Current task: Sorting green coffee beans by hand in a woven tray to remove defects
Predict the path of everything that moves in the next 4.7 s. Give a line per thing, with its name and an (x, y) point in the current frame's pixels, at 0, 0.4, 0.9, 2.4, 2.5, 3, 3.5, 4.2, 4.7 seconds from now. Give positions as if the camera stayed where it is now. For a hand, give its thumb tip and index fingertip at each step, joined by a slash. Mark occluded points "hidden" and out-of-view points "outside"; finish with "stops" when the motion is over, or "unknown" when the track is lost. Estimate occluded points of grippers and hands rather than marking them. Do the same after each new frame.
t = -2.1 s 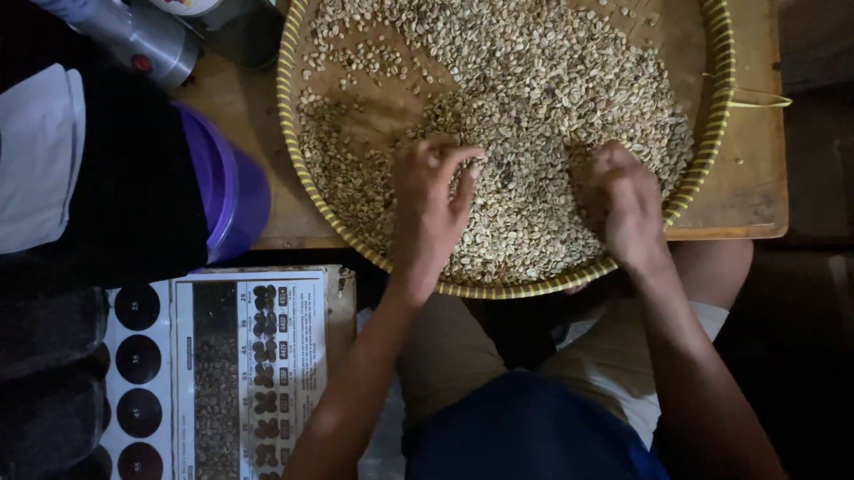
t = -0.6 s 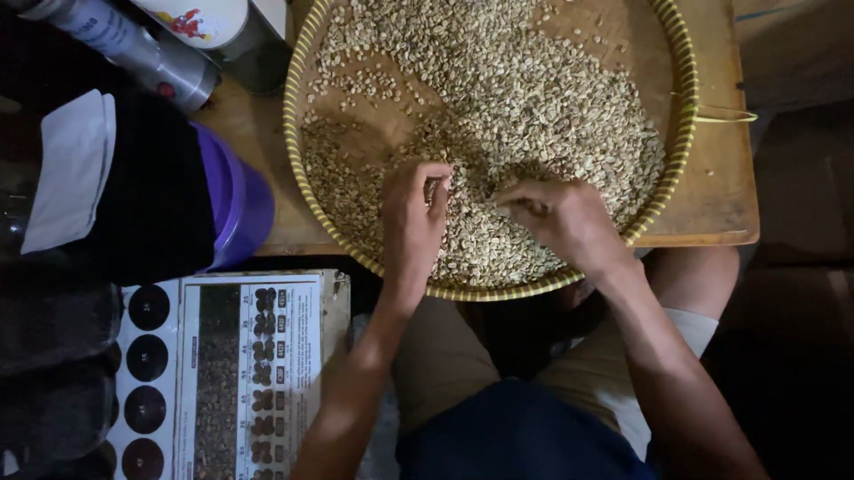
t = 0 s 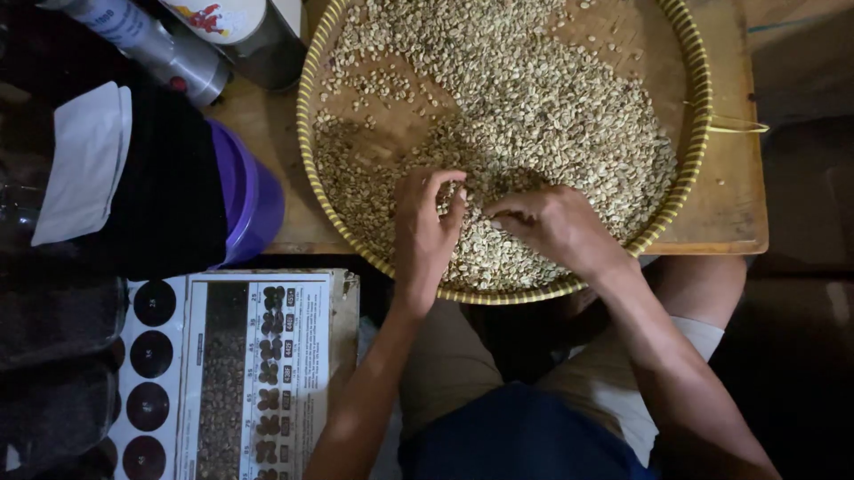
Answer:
small handful of defective coffee beans: hidden hidden hidden hidden hidden hidden (527, 224) (614, 207) hidden
left hand: (460, 193)/(462, 176) (439, 192)/(444, 183) (452, 221)/(456, 214) (420, 190)/(426, 186) (428, 190)/(433, 184) (438, 188)/(436, 185) (508, 226)/(506, 215) (484, 157)/(502, 142) (444, 165)/(465, 154)
right hand: (497, 225)/(485, 213) (501, 219)/(494, 208) (526, 200)/(530, 188) (533, 189)/(526, 181) (547, 182)/(535, 184) (568, 170)/(556, 204) (532, 193)/(517, 188) (615, 163)/(594, 184) (617, 165)/(594, 155)

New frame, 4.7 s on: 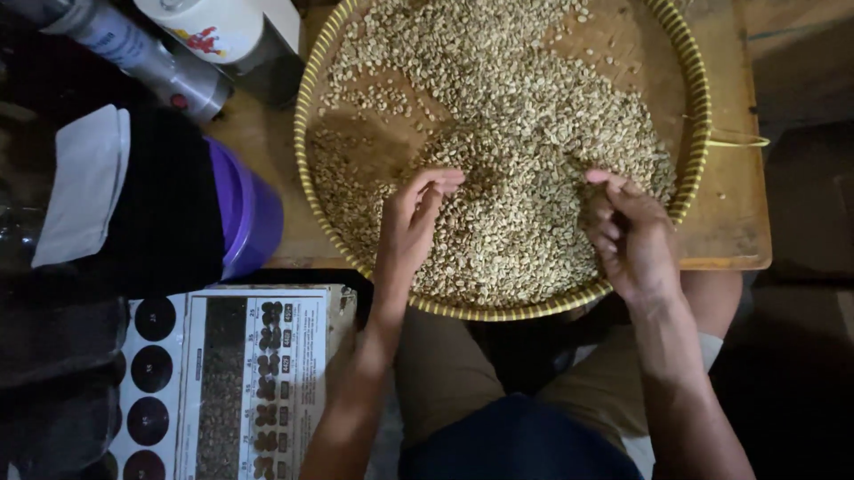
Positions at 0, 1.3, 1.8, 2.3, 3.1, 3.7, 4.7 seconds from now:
left hand: (437, 185)/(459, 174) (470, 215)/(479, 207) (458, 202)/(465, 184) (473, 219)/(491, 198) (497, 211)/(505, 195) (485, 215)/(494, 194) (438, 191)/(449, 173)
right hand: (613, 185)/(589, 174) (570, 235)/(558, 214) (588, 196)/(584, 175) (575, 221)/(577, 198) (548, 211)/(540, 200) (565, 202)/(584, 201) (501, 214)/(487, 202)

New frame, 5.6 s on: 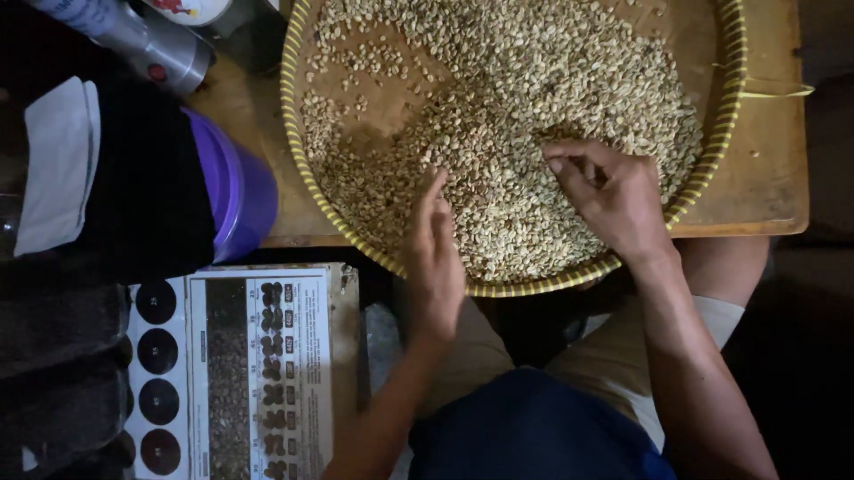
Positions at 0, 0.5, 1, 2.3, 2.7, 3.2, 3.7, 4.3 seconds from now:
left hand: (444, 205)/(444, 171) (449, 171)/(440, 120) (492, 182)/(500, 160) (490, 178)/(495, 164) (463, 162)/(468, 151) (478, 186)/(494, 173) (498, 188)/(494, 167) (455, 155)/(457, 145)
right hand: (551, 168)/(539, 148) (576, 156)/(571, 137) (536, 192)/(539, 161) (552, 209)/(538, 191) (570, 215)/(562, 196) (644, 127)/(650, 158) (598, 143)/(582, 175) (554, 169)/(555, 153)

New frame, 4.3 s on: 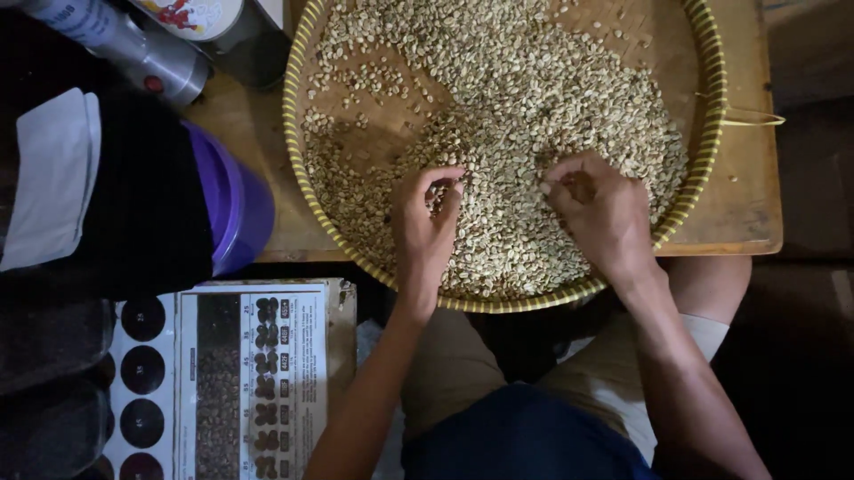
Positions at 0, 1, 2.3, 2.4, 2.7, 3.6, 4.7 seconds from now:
left hand: (457, 179)/(459, 169) (476, 232)/(480, 230) (475, 234)/(475, 229) (475, 230)/(472, 223) (478, 223)/(473, 217) (435, 205)/(451, 186) (463, 208)/(468, 192)
right hand: (551, 193)/(552, 177) (538, 212)/(537, 199) (536, 211)/(540, 199) (540, 207)/(544, 193) (506, 226)/(503, 224) (551, 201)/(540, 202) (596, 179)/(596, 166)

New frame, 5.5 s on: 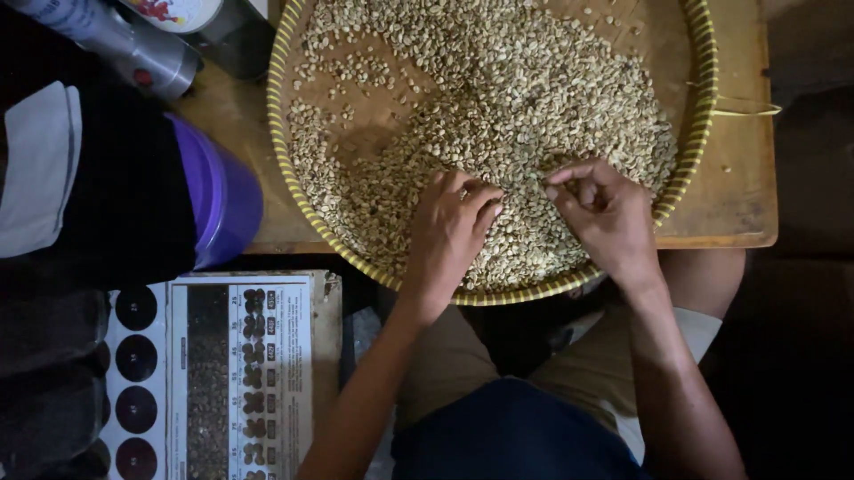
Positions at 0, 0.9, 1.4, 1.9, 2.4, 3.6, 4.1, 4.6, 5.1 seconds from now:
left hand: (494, 207)/(496, 196) (490, 210)/(492, 198) (413, 197)/(426, 173) (440, 200)/(437, 191) (445, 202)/(440, 195) (452, 208)/(446, 187) (411, 195)/(416, 182) (406, 195)/(416, 176) (387, 185)/(401, 169)
right hand: (551, 195)/(553, 181) (532, 243)/(518, 222) (549, 203)/(547, 194) (586, 173)/(574, 212) (528, 185)/(507, 205) (501, 203)/(489, 210) (552, 164)/(527, 173) (498, 205)/(485, 184) (518, 219)/(518, 191)

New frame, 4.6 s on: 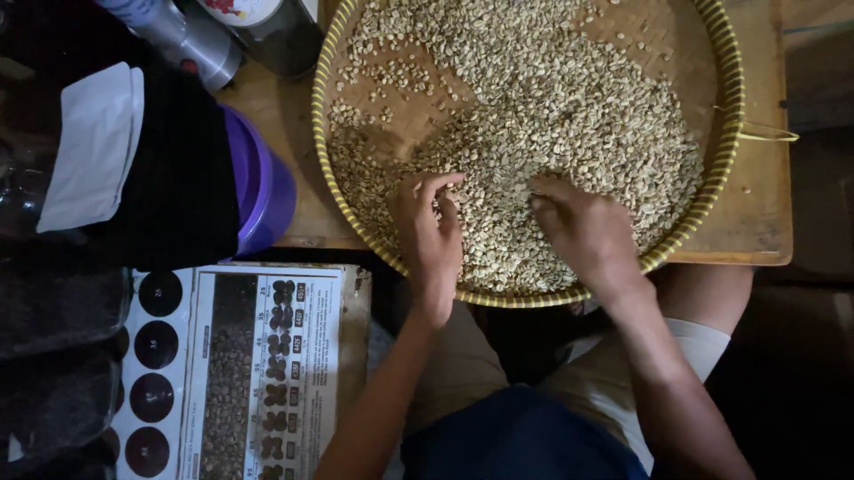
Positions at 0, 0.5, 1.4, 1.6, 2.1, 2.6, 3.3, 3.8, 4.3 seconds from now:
left hand: (447, 195)/(459, 177) (432, 183)/(446, 169) (463, 241)/(468, 224) (463, 238)/(468, 223) (464, 233)/(466, 222) (480, 225)/(480, 217) (481, 217)/(476, 214) (473, 218)/(468, 206) (488, 218)/(493, 208)
right hand: (536, 209)/(524, 189) (555, 223)/(556, 197) (560, 223)/(564, 211) (561, 225)/(565, 213) (559, 222)/(565, 210) (561, 226)/(558, 214) (559, 211)/(549, 222) (601, 187)/(598, 229) (573, 207)/(557, 228)

